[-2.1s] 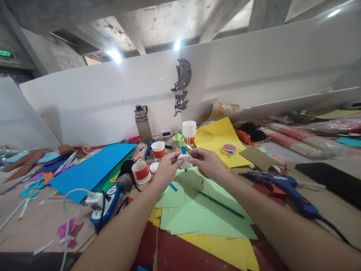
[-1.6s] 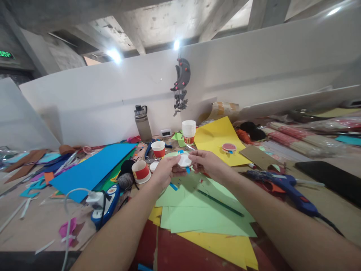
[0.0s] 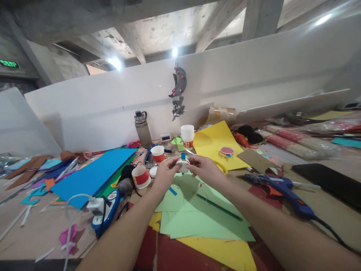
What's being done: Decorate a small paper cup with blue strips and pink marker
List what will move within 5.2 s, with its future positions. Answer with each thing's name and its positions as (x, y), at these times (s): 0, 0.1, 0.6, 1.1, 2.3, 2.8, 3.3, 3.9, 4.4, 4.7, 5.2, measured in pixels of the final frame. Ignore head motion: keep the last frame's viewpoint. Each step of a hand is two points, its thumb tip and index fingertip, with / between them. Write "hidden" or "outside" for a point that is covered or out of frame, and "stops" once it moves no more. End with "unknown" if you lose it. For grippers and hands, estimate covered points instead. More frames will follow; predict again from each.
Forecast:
small white paper cup base with blue strips: (183, 165) (183, 165) (183, 165) (182, 165) (182, 162) (180, 167) (178, 168) (166, 159) (160, 156) (162, 161) (168, 165)
dark green pencil: (219, 207) (219, 207) (219, 207) (219, 207) (219, 207) (219, 207) (219, 207) (219, 207) (219, 207) (219, 207) (202, 193)
left hand: (184, 164)/(184, 157) (184, 164)/(183, 156) (183, 161)/(181, 158) (183, 164)/(181, 158) (177, 164)/(181, 153) (180, 161)/(180, 157) (178, 159)/(178, 159) (163, 151)/(162, 151) (157, 148)/(161, 147) (162, 151)/(163, 151) (170, 155)/(169, 156)
right hand: (186, 166)/(185, 166) (186, 166)/(186, 167) (186, 163)/(184, 164) (185, 165)/(184, 164) (184, 164)/(185, 162) (183, 164)/(184, 165) (187, 161)/(187, 161) (199, 156)/(198, 158) (197, 165)/(198, 164) (197, 162)/(196, 165) (212, 196)/(203, 193)

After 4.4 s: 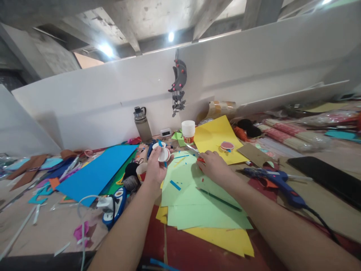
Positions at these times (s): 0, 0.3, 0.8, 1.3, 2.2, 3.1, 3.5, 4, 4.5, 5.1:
small white paper cup base with blue strips: (164, 154) (165, 158) (171, 163) (167, 161) (173, 163) (173, 163) (170, 163) (172, 163) (181, 157) (179, 160)
pink marker: hidden hidden hidden hidden hidden hidden hidden (190, 148) (205, 143) (198, 152)
red-handled scissors: (199, 158) (201, 163) (204, 163) (204, 163) (197, 164) (192, 173) stops
yellow-handled scissors: (217, 160) (217, 160) (217, 160) (212, 160) (204, 160) (204, 168) (204, 168) hidden hidden hidden
dark green pencil: (219, 199) (219, 199) (205, 188) (198, 194) stops
left hand: (161, 146)/(163, 145) (165, 149)/(166, 149) (173, 153)/(172, 153) (167, 151)/(166, 151) (176, 154)/(174, 155) (172, 153)/(172, 154) (169, 152)/(170, 153) (171, 153)/(171, 153) (181, 147)/(181, 145) (178, 150)/(178, 147)
right hand: (199, 161)/(199, 159) (199, 158)/(198, 161) (214, 190)/(206, 187) (200, 170)/(199, 169) (208, 166)/(207, 160) (194, 151)/(191, 152) (194, 140)/(191, 139) (185, 146)/(181, 145) (192, 141)/(190, 143) (185, 150)/(184, 149)

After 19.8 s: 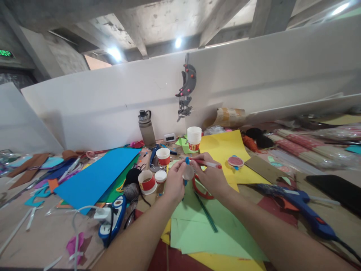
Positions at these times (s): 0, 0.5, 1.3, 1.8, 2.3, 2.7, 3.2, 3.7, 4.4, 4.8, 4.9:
small white paper cup base with blue strips: (188, 172) (188, 172) (189, 172) (188, 172) (188, 172) (187, 172) (187, 172) (187, 170) (185, 165) (187, 163) (187, 163)
pink marker: (208, 164) (208, 164) (208, 164) (208, 164) (208, 164) (211, 162) (212, 161) (217, 159) (208, 161) stops
left hand: (189, 162)/(189, 159) (188, 161)/(188, 158) (189, 162)/(189, 159) (189, 162)/(189, 159) (188, 161)/(189, 159) (185, 161)/(187, 160) (187, 162)/(187, 160) (188, 170)/(187, 160) (185, 164)/(184, 158) (188, 164)/(186, 155) (188, 165)/(186, 155)
right hand: (193, 160)/(193, 160) (193, 160)/(193, 160) (192, 161)/(193, 160) (192, 161)/(193, 160) (192, 161)/(194, 160) (193, 160)/(196, 159) (194, 159)/(194, 157) (200, 154)/(198, 154) (195, 157)/(193, 154) stops

